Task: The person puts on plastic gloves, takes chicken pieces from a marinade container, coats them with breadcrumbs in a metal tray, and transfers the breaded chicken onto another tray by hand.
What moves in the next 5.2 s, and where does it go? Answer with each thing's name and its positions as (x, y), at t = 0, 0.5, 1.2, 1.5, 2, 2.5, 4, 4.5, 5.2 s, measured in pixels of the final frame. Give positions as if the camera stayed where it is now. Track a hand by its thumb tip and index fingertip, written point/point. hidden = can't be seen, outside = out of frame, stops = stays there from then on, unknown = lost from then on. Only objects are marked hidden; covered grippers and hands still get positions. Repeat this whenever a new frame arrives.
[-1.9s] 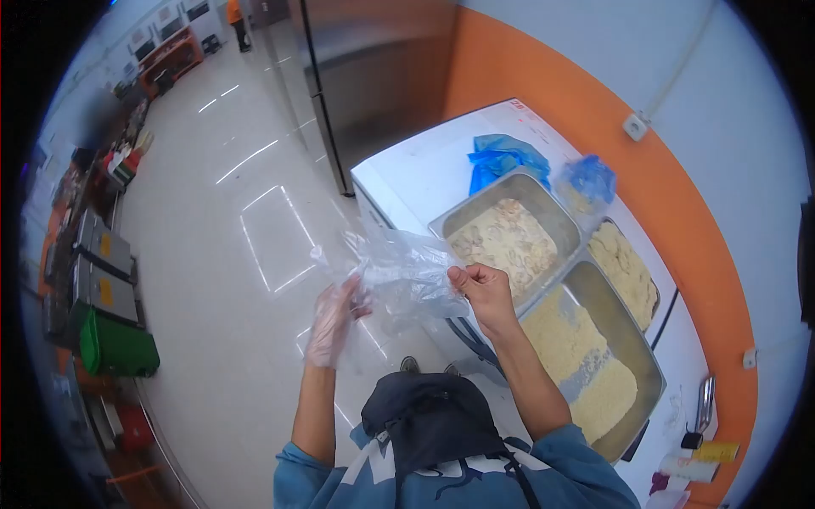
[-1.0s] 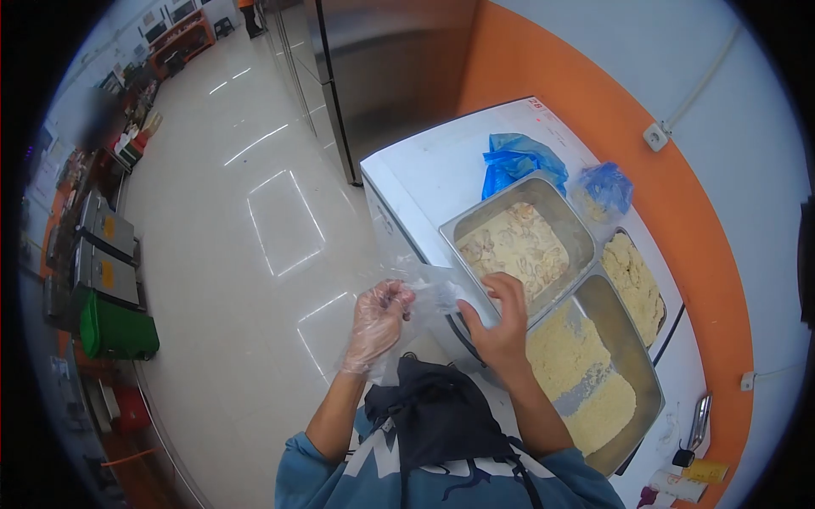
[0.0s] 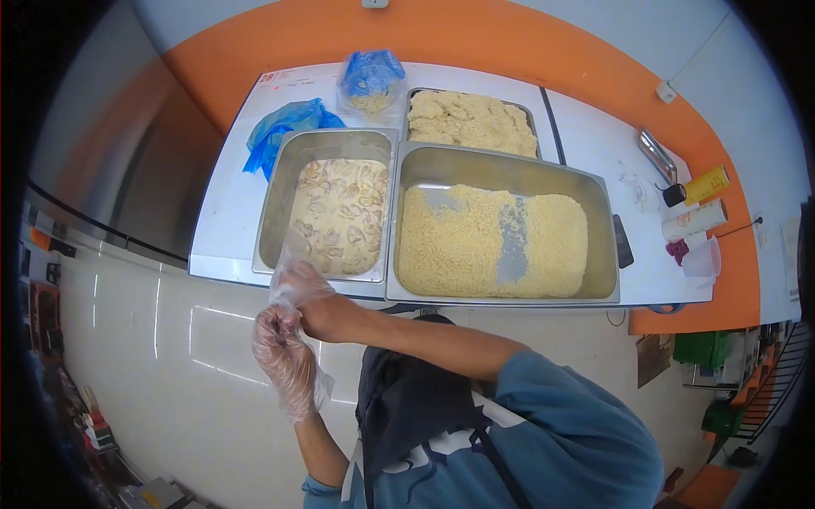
left hand: (291, 313)/(289, 314) (351, 294)/(356, 281) (390, 249)/(389, 244) (293, 300)/(286, 304) (322, 316)/(315, 324) (329, 333)/(324, 342) (246, 285)/(244, 288) (258, 272)/(256, 277) (319, 253)/(314, 256)
right hand: (291, 314)/(271, 288) (311, 313)/(268, 296) (401, 189)/(380, 118) (470, 241)/(470, 206) (431, 232)/(422, 202) (432, 200)/(418, 184) (386, 83)/(384, 87) (479, 97)/(480, 101) (554, 247)/(553, 230)

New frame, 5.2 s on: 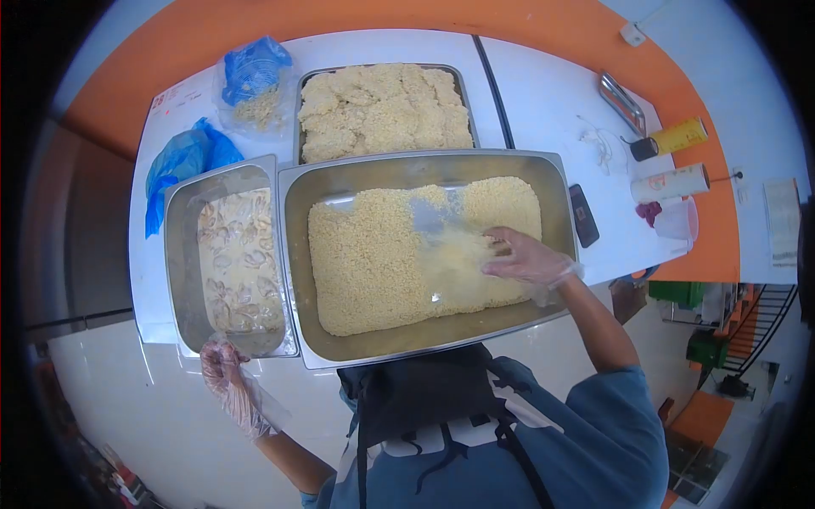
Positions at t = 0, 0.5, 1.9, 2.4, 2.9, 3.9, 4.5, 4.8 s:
battered chicken piece: hidden hidden hidden hidden hidden hidden (232, 293) (222, 268)
left hand: (227, 345)/(225, 345) (232, 349)/(228, 348) (216, 302)/(213, 284) (224, 288)/(222, 285) (210, 277)/(203, 270) (235, 287)/(230, 281) (229, 310)/(226, 306) (211, 268)/(207, 268)
right hand: (486, 273)/(489, 238) (451, 284)/(457, 262) (340, 292)/(333, 218) (372, 266)/(421, 187) (412, 277)/(438, 228) (412, 280)/(415, 243) stops

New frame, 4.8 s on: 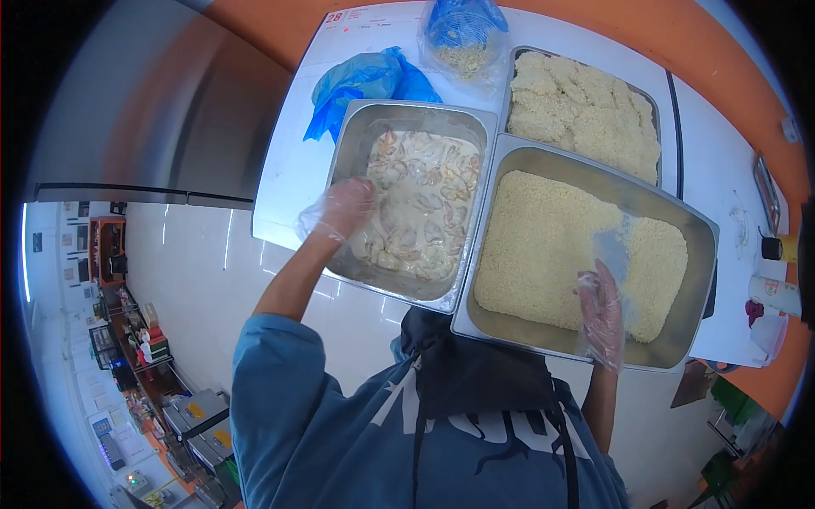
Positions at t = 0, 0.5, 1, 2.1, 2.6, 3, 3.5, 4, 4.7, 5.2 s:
battered chicken piece: (381, 204) (386, 221) (371, 185) (378, 184) (394, 230) (382, 248) (383, 215) (385, 211) (385, 209) (396, 210)
left hand: (369, 199)/(363, 197) (377, 220)/(373, 211) (353, 172)/(353, 170) (360, 183)/(353, 175) (385, 231)/(377, 230) (369, 250)/(363, 244) (360, 209)/(350, 202) (370, 211)/(360, 205) (365, 210)/(358, 202) (366, 209)/(358, 188)

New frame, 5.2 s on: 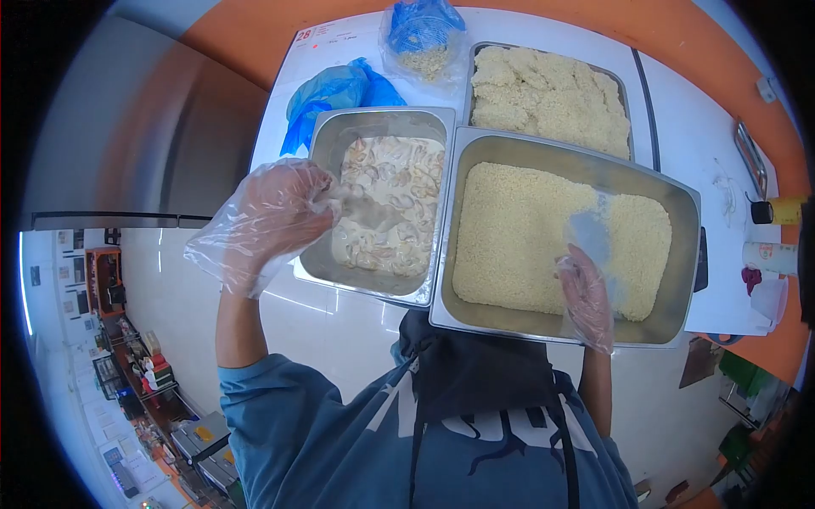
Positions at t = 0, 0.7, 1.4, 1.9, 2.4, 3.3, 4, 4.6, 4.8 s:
battered chicken piece: (364, 210) (381, 184) (414, 179) (509, 237) (508, 243) hidden hidden hidden hidden
left hand: (328, 207)/(319, 190) (352, 168)/(342, 165) (383, 164)/(379, 130) (499, 275)/(492, 267) (398, 234)/(388, 222) (364, 237)/(363, 232) (367, 248)/(363, 234) stops
right hand: (565, 273)/(568, 250) (561, 274)/(565, 249) (593, 278)/(600, 254) (609, 252)/(609, 228) (551, 210)/(542, 189) (559, 219)/(559, 198) (461, 237)/(474, 230) (487, 276)/(468, 266) (511, 230)/(505, 209)

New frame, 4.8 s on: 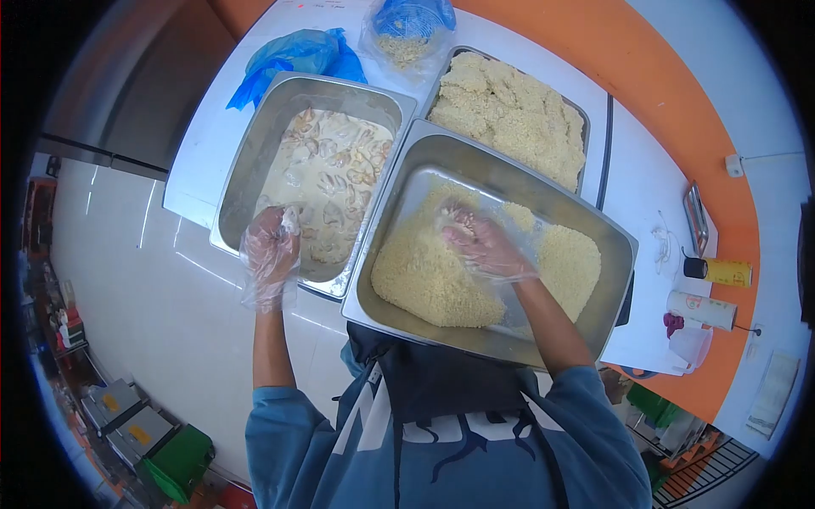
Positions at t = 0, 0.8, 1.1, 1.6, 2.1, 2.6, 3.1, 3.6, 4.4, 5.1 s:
right hand: (445, 235)/(441, 213) (438, 213)/(450, 170) (501, 262)/(487, 248) (488, 236)/(477, 226) (427, 244)/(442, 196) (426, 272)/(416, 240) (413, 261)/(418, 218) (428, 204)/(433, 168) (444, 258)/(434, 225) (450, 274)/(442, 240)

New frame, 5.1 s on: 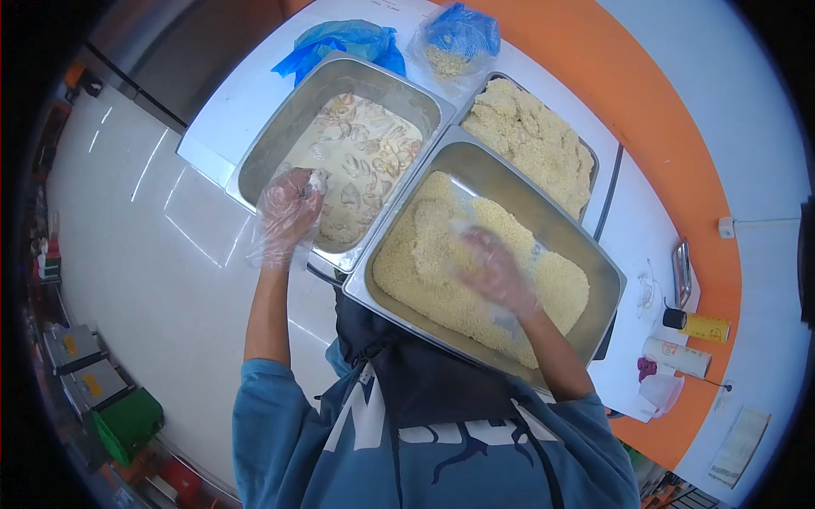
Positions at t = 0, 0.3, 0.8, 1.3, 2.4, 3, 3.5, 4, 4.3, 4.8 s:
right hand: (460, 268)/(459, 235) (476, 250)/(467, 239) (475, 270)/(453, 269) (400, 244)/(423, 201) (447, 286)/(442, 279) (410, 261)/(433, 214) (391, 297)/(385, 256) (407, 288)/(390, 271) (438, 211)/(444, 193) (445, 227)/(476, 187)

